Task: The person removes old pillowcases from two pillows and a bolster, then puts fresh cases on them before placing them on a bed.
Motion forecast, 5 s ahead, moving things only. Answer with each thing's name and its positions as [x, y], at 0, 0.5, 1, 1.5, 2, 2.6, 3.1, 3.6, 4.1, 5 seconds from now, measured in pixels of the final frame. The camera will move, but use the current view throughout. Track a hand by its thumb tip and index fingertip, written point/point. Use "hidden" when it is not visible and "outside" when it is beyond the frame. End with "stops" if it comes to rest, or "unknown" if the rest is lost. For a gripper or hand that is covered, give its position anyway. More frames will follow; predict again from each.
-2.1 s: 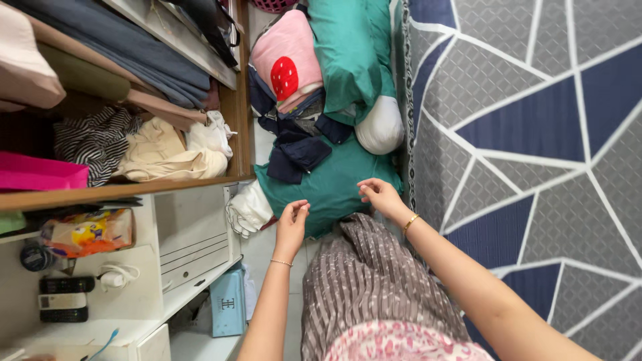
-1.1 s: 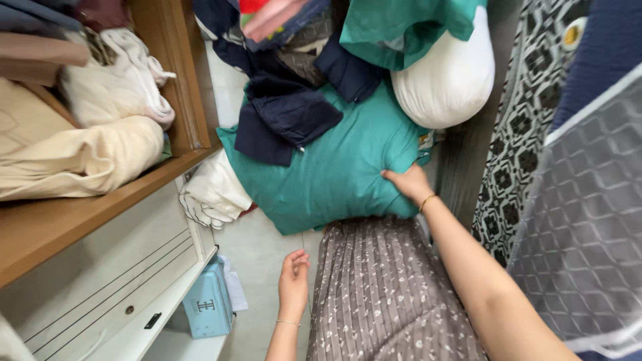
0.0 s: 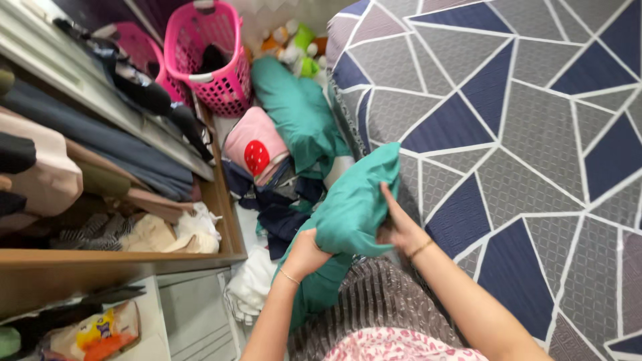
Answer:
green pillowcase: [351, 211] [437, 59] [429, 115] [404, 169] [414, 173] [424, 183] [403, 193] [429, 190] [415, 192] [416, 210]
white pillow: hidden hidden hidden [412, 115] [414, 127] [438, 160] [425, 171] [421, 150] [470, 159] [461, 157]
left hand: [334, 248]/[332, 240] [434, 208]/[425, 189] [368, 135]/[386, 129] [291, 186]/[290, 182] [394, 158]/[393, 146] [451, 150]/[451, 134] [448, 233]/[444, 231] [463, 149]/[463, 139] [487, 171]/[478, 174] [433, 85]/[431, 84]
right hand: [385, 188]/[361, 206] [451, 87]/[451, 76] [464, 161]/[465, 133] [396, 247]/[384, 224] [436, 160]/[450, 147] [462, 153]/[469, 148] [469, 156]/[465, 161] [477, 155]/[471, 158] [485, 136]/[473, 147] [507, 194]/[506, 180]

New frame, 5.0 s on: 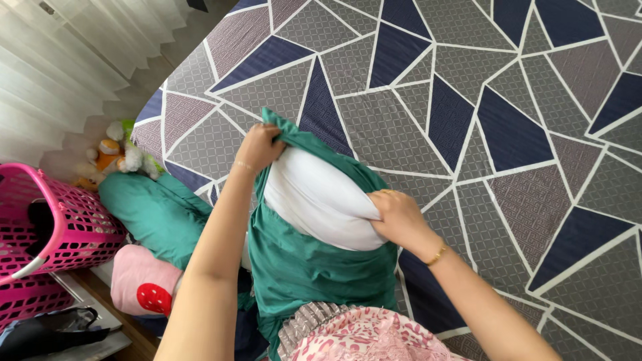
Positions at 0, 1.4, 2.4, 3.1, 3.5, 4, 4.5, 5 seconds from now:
green pillowcase: [316, 263] [365, 235] [355, 256] [320, 319] [296, 356] outside stops
white pillow: [321, 201] [466, 171] [448, 178] [383, 176] [370, 178] stops
left hand: [279, 143]/[280, 141] [405, 205]/[389, 200] [345, 245]/[327, 230] [258, 322]/[257, 330] outside outside outside [292, 337]/[291, 335]
right hand: [372, 216]/[365, 205] [459, 125]/[466, 144] [361, 179]/[370, 184] [393, 111]/[404, 119] [321, 241]/[313, 224] [310, 312]/[306, 306] [295, 301]/[294, 301] [295, 279]/[298, 276]

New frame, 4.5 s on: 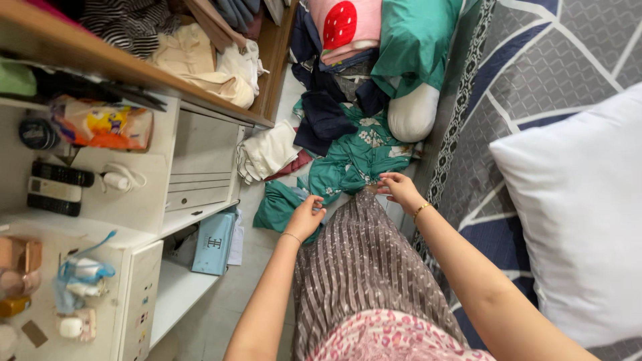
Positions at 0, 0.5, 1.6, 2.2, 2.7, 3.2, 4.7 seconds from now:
navy pillowcase: [323, 120] [323, 120] [320, 139] [411, 135] outside [622, 327] [635, 227]
left hand: [325, 211]/[321, 200] [322, 181]/[321, 177] [324, 157]/[321, 153] [371, 182]/[372, 175] [558, 161]/[569, 121] outside [619, 16]/outside
right hand: [385, 181]/[380, 178] [361, 146]/[362, 146] [362, 151]/[362, 141] [488, 156]/[502, 151] outside outside outside

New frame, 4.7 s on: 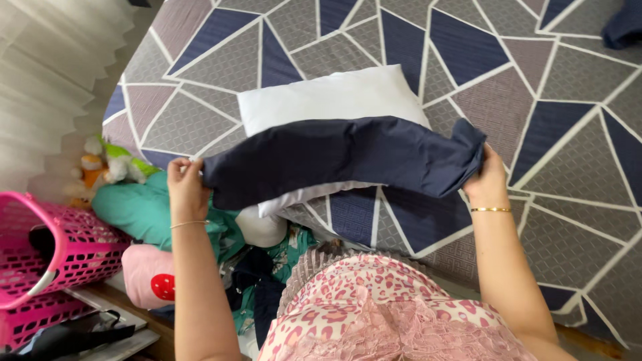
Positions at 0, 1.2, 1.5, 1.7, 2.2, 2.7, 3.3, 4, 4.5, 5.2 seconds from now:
navy pillowcase: [341, 155] [275, 202] [253, 199] [257, 213] [213, 241] [233, 246] [218, 250] [170, 255] [157, 248] [203, 153]
left hand: [199, 162]/[189, 163] [223, 204]/[228, 208] [178, 217]/[190, 212] [216, 212]/[222, 210] [143, 282]/[140, 284] [203, 232]/[197, 237] [156, 307]/[159, 305] [147, 215]/[154, 211] [35, 303]/[40, 290] [231, 206]/[226, 208]
right hand: [485, 138]/[470, 132] [251, 205]/[256, 209] [291, 199]/[290, 201] [254, 216]/[256, 184] [250, 188]/[236, 169] [257, 229]/[245, 191] [236, 165]/[233, 163] [200, 221]/[189, 225] [219, 189]/[216, 176] [291, 164]/[285, 133]

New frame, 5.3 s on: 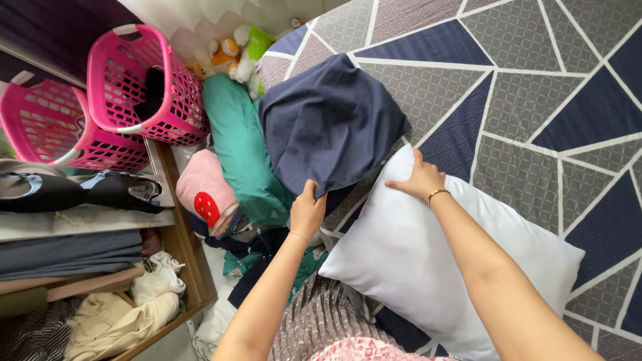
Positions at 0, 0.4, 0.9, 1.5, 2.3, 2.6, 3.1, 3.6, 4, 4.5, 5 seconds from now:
white pillow: [446, 256] [445, 265] [432, 214] [435, 211] [461, 241] [477, 257] [475, 243] [449, 239] [432, 226] [426, 230] [436, 226]
navy pillowcase: [331, 122] [332, 122] [319, 139] [319, 129] [338, 156] [346, 154] [338, 147] [339, 155] [330, 155] [328, 141] [329, 157]
left hand: [326, 188]/[317, 189] [341, 200]/[339, 189] [310, 219]/[302, 219] [315, 208]/[310, 203] [366, 228]/[350, 231] [410, 178]/[397, 162] [412, 133]/[410, 130] [408, 187]/[403, 170] [309, 235]/[300, 231] [332, 208]/[328, 209] [369, 246]/[359, 238]
right hand: [388, 184]/[413, 148] [359, 202]/[352, 185] [394, 135]/[409, 114] [356, 203]/[351, 193] [394, 176]/[388, 174] [415, 169]/[434, 153] [389, 178]/[402, 162] [382, 169]/[390, 151] [350, 239]/[361, 213] [353, 187]/[353, 176] [333, 220]/[336, 200]

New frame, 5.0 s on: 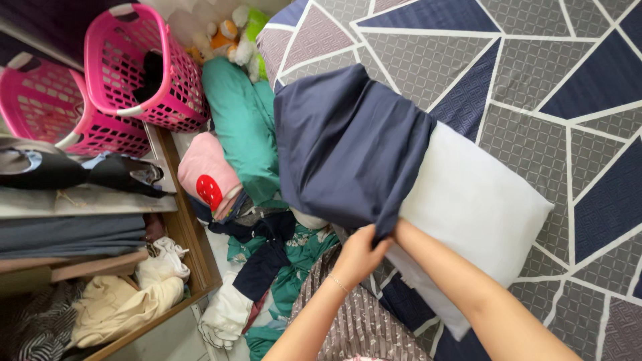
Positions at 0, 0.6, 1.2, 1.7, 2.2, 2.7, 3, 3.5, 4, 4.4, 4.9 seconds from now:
white pillow: [466, 216] [459, 240] [480, 271] [476, 262] [464, 226] [451, 207] [443, 204] [434, 213] [464, 210] [402, 242] [401, 234]
navy pillowcase: [346, 145] [345, 155] [341, 162] [344, 169] [350, 166] [344, 160] [346, 145] [333, 134] [353, 146] [330, 153] [326, 156]
left hand: [394, 240]/[382, 231] [391, 202]/[386, 172] [396, 161]/[391, 159] [425, 176]/[415, 176] [406, 174]/[410, 154] [337, 243]/[331, 227] [320, 203]/[321, 196] [328, 163]/[325, 153] [415, 201]/[416, 196] [323, 203]/[319, 188] [329, 222]/[305, 204]
right hand: [351, 211]/[353, 190] [425, 153]/[445, 142] [393, 215]/[407, 181] [371, 201]/[379, 185] [398, 166]/[403, 157] [372, 247]/[381, 209] [345, 233]/[337, 201] [353, 160]/[356, 135] [343, 161]/[342, 152] [340, 211]/[334, 200] [394, 170]/[422, 149]

